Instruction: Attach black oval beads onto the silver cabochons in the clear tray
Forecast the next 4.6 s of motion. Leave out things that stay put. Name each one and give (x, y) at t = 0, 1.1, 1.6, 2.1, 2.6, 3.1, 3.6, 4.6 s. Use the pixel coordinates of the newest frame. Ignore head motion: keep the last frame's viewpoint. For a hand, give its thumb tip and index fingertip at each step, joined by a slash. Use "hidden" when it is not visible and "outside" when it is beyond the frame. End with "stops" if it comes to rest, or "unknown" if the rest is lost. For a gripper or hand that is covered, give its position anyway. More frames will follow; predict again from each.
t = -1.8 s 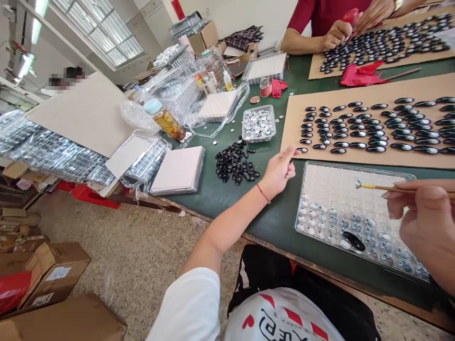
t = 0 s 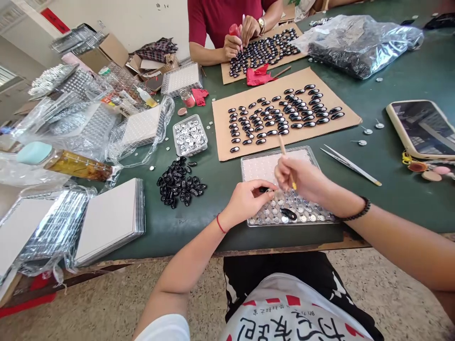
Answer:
wooden picker stick: (287, 160) (243, 129) (222, 140) (310, 179) (276, 172) (274, 179) (288, 170) (279, 180)
black oval bead: (264, 189) hidden (223, 148) stops
black oval bead: hidden hidden hidden (237, 184) (235, 185) (235, 185) (238, 187) (246, 181)
left hand: (274, 193)/(275, 190) (205, 187)/(200, 181) (206, 182)/(206, 182) (248, 183)/(250, 187) (247, 182)/(250, 177) (246, 179)/(249, 186) (254, 186)/(255, 179) (258, 187)/(257, 178)
right hand: (280, 161)/(283, 178) (244, 141)/(242, 141) (224, 144)/(227, 146) (288, 187)/(289, 192) (264, 180)/(265, 182) (257, 182)/(257, 183) (268, 174)/(264, 179) (262, 183)/(259, 183)

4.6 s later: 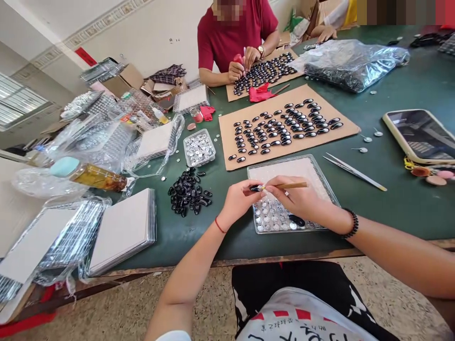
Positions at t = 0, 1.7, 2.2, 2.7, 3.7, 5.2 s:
wooden picker stick: (286, 186) (304, 156) (299, 160) (287, 167) (294, 163) (281, 170)
right hand: (269, 188)/(267, 189) (297, 151)/(297, 165) (289, 156)/(291, 172) (276, 167)/(277, 183) (279, 164)/(275, 173) (272, 173)/(267, 176)

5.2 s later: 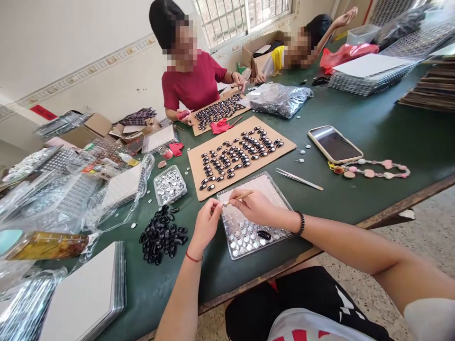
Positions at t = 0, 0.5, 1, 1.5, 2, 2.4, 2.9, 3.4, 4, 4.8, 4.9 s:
wooden picker stick: (240, 196) (247, 186) (255, 170) (252, 173) (252, 194) (248, 203) (246, 205) (233, 223) (253, 174) (248, 185) (249, 185)
black oval bead: (264, 235) (264, 235) (264, 235) (264, 232) (230, 206) (229, 206) (228, 207) (225, 206) hidden hidden hidden
left hand: (223, 205)/(223, 210) (227, 203)/(225, 198) (233, 204)/(232, 193) (268, 232)/(266, 229) (236, 209)/(236, 204) (237, 209)/(235, 201) (234, 208)/(234, 201) (227, 204)/(230, 200) (207, 192)/(209, 191) (205, 174)/(205, 178) (204, 173)/(204, 177)
right hand: (232, 200)/(231, 204) (235, 189)/(234, 195) (250, 165)/(249, 172) (249, 168)/(248, 174) (241, 198)/(238, 201) (239, 208)/(236, 209) (237, 209)/(236, 211) (232, 219)/(231, 218) (248, 171)/(244, 182) (243, 181)/(240, 193) (243, 182)/(240, 193)

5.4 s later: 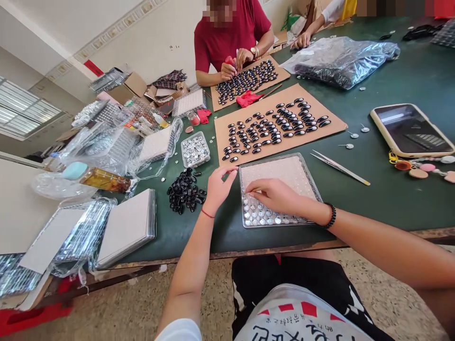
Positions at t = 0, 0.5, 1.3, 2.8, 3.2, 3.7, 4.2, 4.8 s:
wooden picker stick: (260, 192) (276, 171) (274, 167) (268, 169) (269, 168) (277, 167) (274, 172) (273, 174)
black oval bead: hidden hidden hidden (216, 179) (214, 178) (241, 181) (237, 178) (243, 180)
left hand: (237, 174)/(240, 171) (246, 183)/(248, 176) (206, 178)/(202, 170) (227, 176)/(220, 187) (226, 175)/(220, 184) (242, 177)/(244, 177) (243, 178)/(246, 179) (247, 180)/(249, 178)
right hand: (254, 194)/(246, 195) (263, 171)/(261, 176) (263, 166)/(262, 174) (258, 170)/(259, 176) (259, 169)/(260, 176) (264, 166)/(263, 173) (261, 173)/(259, 175) (262, 175)/(258, 179)

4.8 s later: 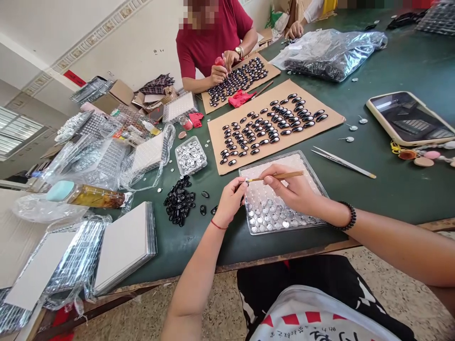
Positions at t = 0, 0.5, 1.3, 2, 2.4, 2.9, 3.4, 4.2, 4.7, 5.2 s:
wooden picker stick: (277, 176) (269, 189) (267, 190) (277, 156) (278, 167) (274, 172) (281, 163) (260, 202) (271, 185) (268, 185)
black oval bead: (245, 184) (246, 188) (246, 188) (236, 178) (213, 157) hidden hidden hidden hidden hidden
handful of black oval beads: (236, 196) (239, 193) (240, 193) (221, 176) (211, 166) (213, 166) (215, 165) (220, 193) (231, 193) (229, 191)
left hand: (249, 183)/(250, 180) (254, 191)/(253, 182) (254, 190)/(254, 183) (245, 180)/(242, 177) (215, 149)/(215, 150) (219, 139)/(217, 139) (213, 157)/(218, 157) (220, 180)/(219, 180) (230, 182)/(234, 179) (229, 182)/(228, 179)
right hand: (266, 178)/(262, 182) (262, 192)/(259, 192) (261, 192)/(258, 192) (277, 149)/(278, 158) (273, 162)/(274, 170) (268, 168)/(270, 175) (276, 158)/(276, 166) (254, 204)/(254, 210) (262, 190)/(259, 194) (261, 190)/(258, 194)

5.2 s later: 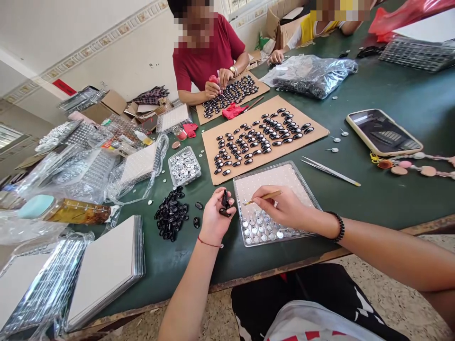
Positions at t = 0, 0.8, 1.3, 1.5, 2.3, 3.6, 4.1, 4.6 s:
wooden picker stick: (263, 197) (263, 202) (266, 200) (268, 198) (266, 192) (266, 181) (273, 174) (286, 160)
handful of black oval beads: (225, 204) (227, 202) (227, 206) (229, 202) (230, 206) (234, 206) (243, 203) (183, 178)
left hand: (224, 194)/(223, 191) (229, 191)/(230, 190) (229, 197)/(227, 192) (235, 196)/(233, 187) (245, 200)/(240, 209) (240, 193)/(241, 200) (252, 198)/(252, 193) (189, 167)/(190, 167)
right hand: (256, 202)/(254, 206) (256, 207)/(253, 210) (259, 203)/(256, 205) (259, 203)/(257, 205) (261, 195)/(259, 196) (260, 186)/(259, 190) (260, 183)/(258, 187) (274, 164)/(270, 170)

